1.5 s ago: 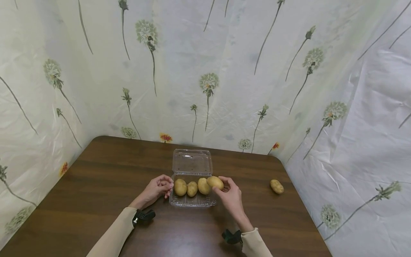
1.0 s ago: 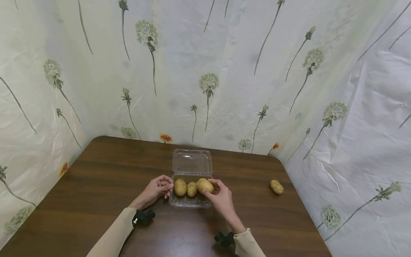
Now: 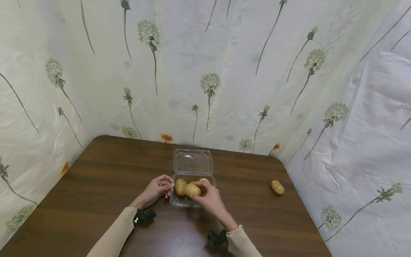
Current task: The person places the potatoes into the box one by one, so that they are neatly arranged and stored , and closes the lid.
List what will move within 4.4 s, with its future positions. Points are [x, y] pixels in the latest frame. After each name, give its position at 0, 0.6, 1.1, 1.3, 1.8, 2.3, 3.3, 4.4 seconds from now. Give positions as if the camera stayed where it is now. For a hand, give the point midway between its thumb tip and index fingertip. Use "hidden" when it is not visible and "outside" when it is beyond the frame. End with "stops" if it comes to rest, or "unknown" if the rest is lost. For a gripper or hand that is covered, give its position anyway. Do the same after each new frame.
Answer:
smooth yellow potato: [193, 191] [187, 195] [185, 196] [185, 197] stops
right hand: [200, 187] [194, 192] [194, 193] [193, 193] [192, 194] [192, 193] [196, 194] [197, 195]

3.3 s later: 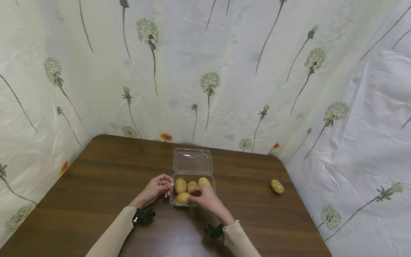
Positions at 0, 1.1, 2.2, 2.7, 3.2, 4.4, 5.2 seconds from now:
right hand: [196, 193] [197, 195] [200, 186] [205, 182] [214, 180] [244, 177] [265, 177]

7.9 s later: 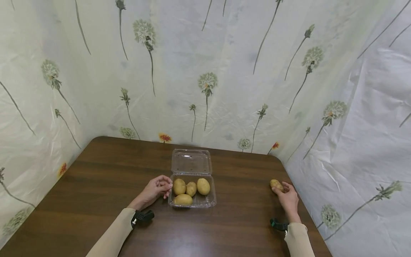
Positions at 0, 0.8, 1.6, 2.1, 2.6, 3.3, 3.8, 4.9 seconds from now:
mottled oblong potato: [277, 186] [277, 186] [277, 187] [276, 187] [275, 185] [270, 183] [263, 182] [245, 180]
right hand: [284, 183] [283, 184] [282, 184] [282, 185] [281, 183] [276, 180] [269, 179] [251, 178]

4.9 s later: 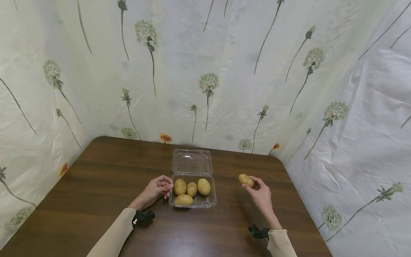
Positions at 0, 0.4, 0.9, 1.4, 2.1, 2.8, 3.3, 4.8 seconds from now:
mottled oblong potato: [246, 181] [236, 182] [226, 185] [219, 186] [212, 189] [205, 192] [202, 196] [201, 200]
right hand: [252, 179] [242, 181] [233, 183] [226, 184] [219, 187] [213, 189] [210, 193] [209, 194]

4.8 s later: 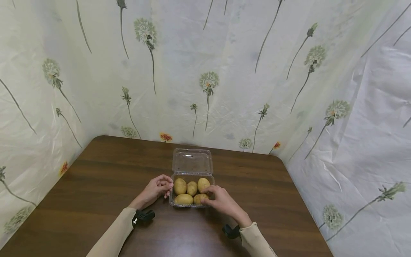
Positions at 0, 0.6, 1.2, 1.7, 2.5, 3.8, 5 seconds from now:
left hand: [182, 182] [182, 182] [182, 182] [182, 182] [181, 180] [178, 153] [189, 175]
right hand: [209, 194] [210, 193] [210, 192] [211, 191] [217, 182] [228, 157] [222, 179]

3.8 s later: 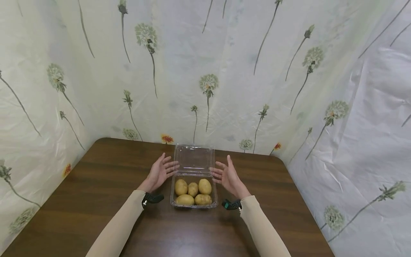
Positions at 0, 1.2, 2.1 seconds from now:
left hand: [178, 154] [189, 176] [185, 183]
right hand: [229, 158] [222, 180] [222, 190]

